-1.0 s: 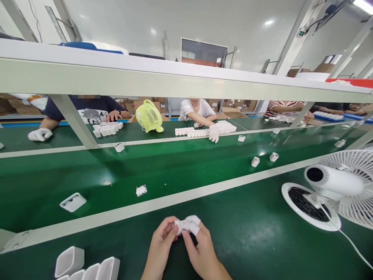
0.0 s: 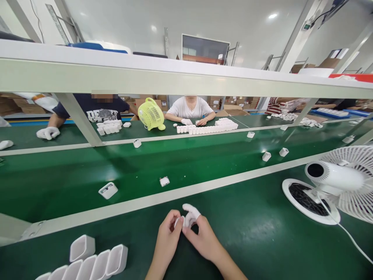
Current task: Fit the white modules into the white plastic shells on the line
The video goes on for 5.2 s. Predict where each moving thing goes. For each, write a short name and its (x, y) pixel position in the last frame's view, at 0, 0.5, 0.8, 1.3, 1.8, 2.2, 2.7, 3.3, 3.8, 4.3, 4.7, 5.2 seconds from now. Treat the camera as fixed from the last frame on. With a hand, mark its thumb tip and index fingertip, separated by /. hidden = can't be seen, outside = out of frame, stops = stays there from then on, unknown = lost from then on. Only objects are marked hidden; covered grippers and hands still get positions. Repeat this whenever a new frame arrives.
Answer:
white wiping cloth: (184, 222) (181, 215) (176, 216) (175, 217) (175, 222) (169, 228) stops
white charger module: (164, 181) (164, 181) (164, 181) (179, 185) (202, 246) (209, 254) (235, 257) hidden hidden hidden hidden hidden
white plastic shell: (117, 260) (117, 260) (117, 260) (117, 260) (117, 260) (117, 260) (127, 241) (168, 233) (160, 239) (158, 248) (160, 266) (160, 255)
left hand: (183, 215)/(181, 223) (177, 209)/(178, 213) (169, 208)/(172, 212) (167, 207)/(169, 201) (169, 217)/(173, 209) (116, 276)/(116, 244) (130, 255)/(124, 247) (179, 253)/(174, 214) (174, 264)/(165, 222) outside/(165, 236) outside/(170, 258) (178, 279)/(177, 238)
right hand: (183, 224)/(181, 207) (187, 194)/(189, 185) (175, 180)/(183, 177) (184, 177)/(189, 176) (199, 201)/(202, 199) (197, 200)/(201, 196) (199, 200)/(201, 203) (204, 252)/(204, 202) outside/(191, 223) outside/(190, 246) outside outside/(178, 266)

